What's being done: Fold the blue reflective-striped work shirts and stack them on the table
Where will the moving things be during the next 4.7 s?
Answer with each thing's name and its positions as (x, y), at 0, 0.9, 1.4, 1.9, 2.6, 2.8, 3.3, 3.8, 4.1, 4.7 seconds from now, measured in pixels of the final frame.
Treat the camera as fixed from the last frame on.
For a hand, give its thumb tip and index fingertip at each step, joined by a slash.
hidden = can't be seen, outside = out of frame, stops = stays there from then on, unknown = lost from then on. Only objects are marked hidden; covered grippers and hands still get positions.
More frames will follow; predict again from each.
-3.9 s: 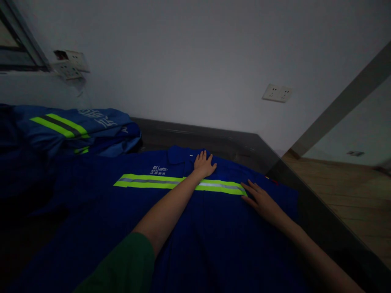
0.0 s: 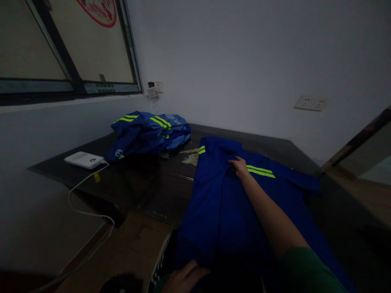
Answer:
left hand: outside/(212, 271) (175, 240)/(179, 236) (168, 255)/(167, 272) (177, 262)/(180, 254) (178, 267)/(175, 260) (197, 260)/(194, 246) (189, 256)/(196, 256) (185, 278)/(195, 279) (202, 251)/(198, 243) (185, 256)/(190, 244)
right hand: (228, 161)/(232, 155) (202, 159)/(208, 159) (200, 155)/(202, 157) (197, 161)/(201, 162) (209, 162)/(207, 160) (223, 171)/(215, 164) (224, 167)/(221, 167) (224, 170)/(222, 170) (218, 176)/(210, 172) (220, 177)/(211, 174)

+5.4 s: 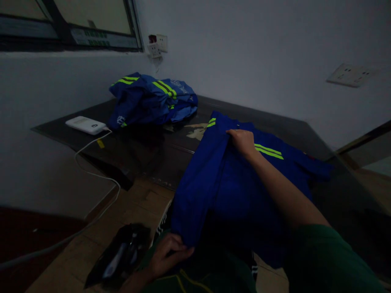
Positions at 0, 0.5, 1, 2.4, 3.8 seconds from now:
left hand: (185, 253)/(182, 252) (186, 228)/(193, 224) (217, 153)/(223, 150) unknown
right hand: (232, 135)/(227, 133) (237, 151)/(230, 147) (219, 165)/(223, 160) (194, 227)/(199, 229) (183, 240)/(183, 216)

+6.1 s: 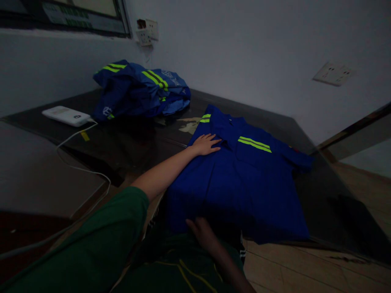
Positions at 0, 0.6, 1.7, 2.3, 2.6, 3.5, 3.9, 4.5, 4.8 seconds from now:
right hand: (186, 219)/(185, 225) (180, 208)/(180, 199) (241, 222)/(236, 221) (180, 166)/(179, 150) unknown

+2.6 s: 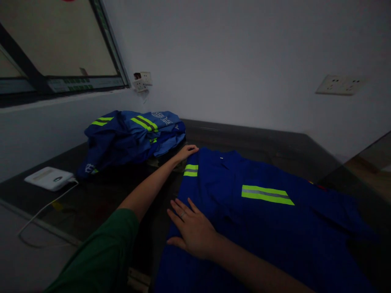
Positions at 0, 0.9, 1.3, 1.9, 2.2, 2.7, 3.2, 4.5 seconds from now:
blue work shirt with reflective stripes: (247, 228) (249, 234) (250, 237) (247, 230) (246, 229) (247, 232) stops
left hand: (200, 150)/(197, 154) (205, 159)/(202, 160) (203, 158)/(203, 159) (198, 149)/(197, 156) (201, 151)/(197, 157) (197, 148)/(196, 154) (194, 145)/(194, 151) (204, 166)/(202, 158)

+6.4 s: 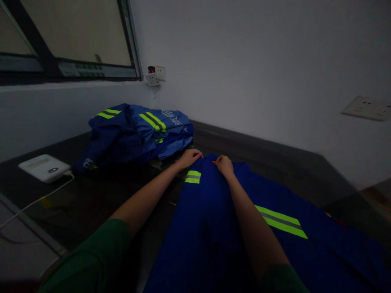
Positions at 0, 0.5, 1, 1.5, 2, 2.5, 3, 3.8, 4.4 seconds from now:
blue work shirt with reflective stripes: (247, 244) (247, 248) (247, 247) (247, 250) (244, 255) (245, 265) (244, 259) (247, 267) (249, 289)
left hand: (202, 154)/(203, 159) (203, 159)/(200, 162) (204, 157)/(204, 158) (197, 245)/(200, 215) (190, 288)/(201, 248) (201, 180)/(203, 170) (206, 170)/(206, 163) (209, 175)/(212, 171) (210, 234)/(215, 226)
right hand: (213, 163)/(216, 164) (214, 164)/(216, 164) (211, 163)/(210, 160) (196, 160)/(199, 163) (196, 161)/(198, 159) (217, 215)/(213, 200) (241, 206)/(239, 195) (244, 200)/(242, 191) (220, 230)/(218, 232)

